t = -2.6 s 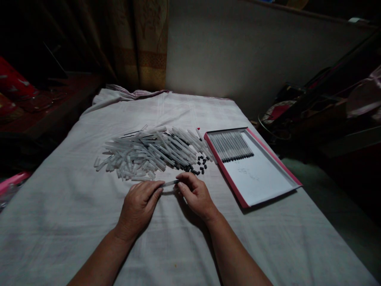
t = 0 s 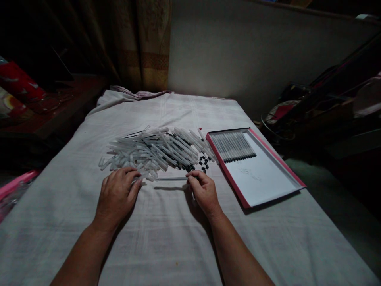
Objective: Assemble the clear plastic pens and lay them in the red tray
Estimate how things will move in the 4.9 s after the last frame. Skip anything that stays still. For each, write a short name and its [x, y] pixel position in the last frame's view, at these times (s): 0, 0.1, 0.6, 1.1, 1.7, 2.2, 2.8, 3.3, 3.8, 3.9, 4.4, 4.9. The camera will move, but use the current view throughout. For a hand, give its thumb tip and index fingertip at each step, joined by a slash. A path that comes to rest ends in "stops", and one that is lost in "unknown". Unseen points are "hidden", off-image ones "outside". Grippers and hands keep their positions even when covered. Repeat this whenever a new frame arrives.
clear plastic pen: [173, 179] [174, 178] [172, 179] [170, 180] [165, 186] [151, 206] [148, 206] [152, 200] [255, 148] [255, 145] [250, 139] [251, 140]
clear pen cap: [141, 176] [142, 178] [149, 181] [150, 183] [149, 185] [138, 208] [137, 208] [140, 198] [249, 139] [247, 137] stops
left hand: [140, 180]/[140, 176] [143, 182]/[144, 176] [149, 184]/[149, 179] [151, 186]/[152, 182] [145, 177]/[152, 178] [129, 168]/[145, 173] [127, 168]/[148, 173] [117, 166]/[139, 167] [131, 170]/[139, 167] stops
right hand: [189, 177]/[186, 178] [190, 175]/[188, 177] [190, 177]/[188, 178] [188, 178]/[185, 179] [180, 189]/[175, 190] [166, 208]/[159, 209] [161, 209]/[155, 210] [169, 200]/[162, 201] [263, 151]/[262, 149] [261, 151]/[261, 149] [253, 147]/[251, 145] [254, 147]/[253, 143]

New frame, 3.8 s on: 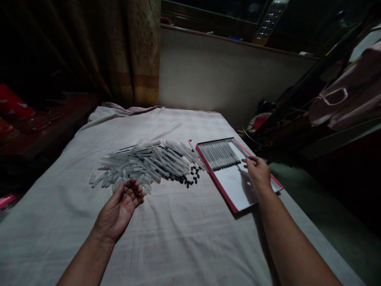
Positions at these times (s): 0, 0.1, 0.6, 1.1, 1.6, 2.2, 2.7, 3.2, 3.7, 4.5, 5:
clear plastic pen: [239, 156] [239, 153] [235, 148] [236, 148] [235, 155] stops
clear plastic pen: hidden hidden hidden hidden hidden [165, 169] [157, 193] [152, 192] [154, 193] [157, 195] [159, 196]
thin black ink refill: hidden hidden hidden hidden hidden hidden hidden hidden [192, 178] [181, 188] hidden
left hand: [125, 185]/[133, 181] [125, 186]/[132, 181] [125, 187]/[131, 181] [125, 186]/[131, 181] [126, 184]/[131, 181] [134, 184]/[137, 183] [155, 201]/[155, 198] [153, 199]/[151, 195] [153, 198]/[153, 194] [156, 201]/[157, 196] [157, 203]/[158, 197]
right hand: [246, 158]/[245, 156] [245, 158]/[245, 156] [239, 155]/[237, 152] [239, 155]/[238, 151] [175, 163]/[174, 163] [174, 174]/[171, 175] [177, 188]/[172, 190] [182, 174]/[180, 172] [207, 174]/[202, 174] [204, 179]/[199, 180] [172, 199]/[167, 191]

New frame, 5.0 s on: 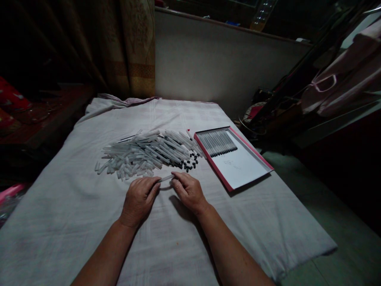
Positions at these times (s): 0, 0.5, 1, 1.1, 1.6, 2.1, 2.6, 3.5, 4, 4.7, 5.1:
small black end plug: hidden [188, 170] [188, 169] [187, 169] [184, 169] [183, 169] [180, 173] [176, 179] stops
right hand: [173, 181]/[168, 175] [191, 173]/[187, 169] [190, 168]/[188, 169] [189, 169]/[189, 168] [183, 171]/[183, 172] [184, 174]/[183, 169] [180, 173]/[183, 171] [177, 179]/[174, 182] [178, 180]/[177, 183] [178, 180]/[176, 179] [178, 182]/[176, 179]

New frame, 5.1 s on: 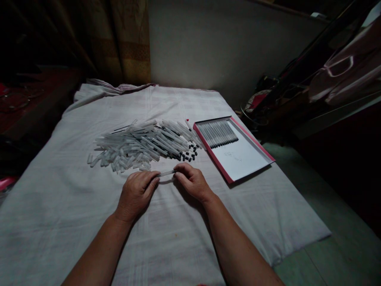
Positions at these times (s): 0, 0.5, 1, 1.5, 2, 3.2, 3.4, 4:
clear pen cap: hidden hidden hidden [139, 166] [144, 171] [148, 174] [149, 174] [151, 181]
left hand: [158, 180]/[159, 175] [158, 179]/[160, 175] [160, 180]/[161, 176] [138, 171]/[141, 166] [144, 175]/[144, 172] [151, 173]/[151, 172] [151, 172]/[151, 175] [152, 181]/[149, 190]
right hand: [176, 174]/[174, 171] [176, 174]/[173, 172] [174, 174]/[171, 171] [182, 168]/[178, 168] [182, 167]/[179, 167] [179, 176]/[176, 176] [178, 175]/[175, 176] [177, 179]/[174, 181]

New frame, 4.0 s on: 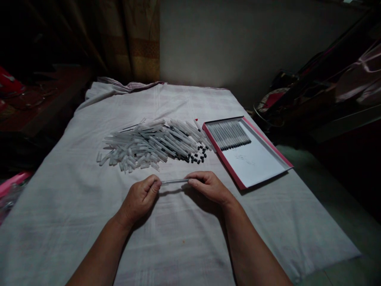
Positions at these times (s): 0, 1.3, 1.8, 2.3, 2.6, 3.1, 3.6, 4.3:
clear plastic pen: [173, 181] [171, 178] [251, 136] [248, 129] [247, 126] [249, 128] [251, 131] [251, 131]
left hand: [160, 182]/[157, 192] [161, 177]/[155, 187] [155, 174]/[154, 182] [156, 173]/[154, 182] [157, 172]/[154, 181] [156, 173]/[153, 180] [157, 173]/[153, 179] [157, 176]/[159, 166]
right hand: [186, 182]/[183, 184] [184, 180]/[181, 183] [247, 140]/[243, 141] unknown

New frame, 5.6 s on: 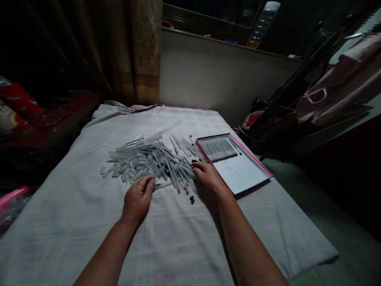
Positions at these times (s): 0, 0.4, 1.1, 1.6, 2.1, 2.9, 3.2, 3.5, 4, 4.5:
clear plastic pen barrel: [156, 178] [158, 178] [159, 179] [162, 179] [159, 178] [165, 184] [169, 185] stops
thin black ink refill: hidden [188, 164] [180, 167] [171, 173] hidden hidden hidden hidden hidden hidden
small black end plug: [192, 201] [192, 201] [192, 201] [192, 201] [193, 200] [190, 181] [188, 182] [186, 183] [191, 180] [193, 180]
left hand: [152, 181]/[153, 179] [154, 183]/[154, 180] [155, 183]/[157, 179] [157, 185]/[160, 180] [156, 184]/[158, 179] [163, 189]/[166, 183] [165, 191]/[168, 185] stops
right hand: [194, 168]/[189, 165] [194, 169]/[188, 165] [187, 156]/[186, 162] [174, 173]/[169, 171] [195, 203]/[192, 201] [190, 183]/[188, 180] [188, 184]/[187, 181] [186, 186]/[185, 183] [194, 181]/[191, 181] [193, 178]/[194, 181]

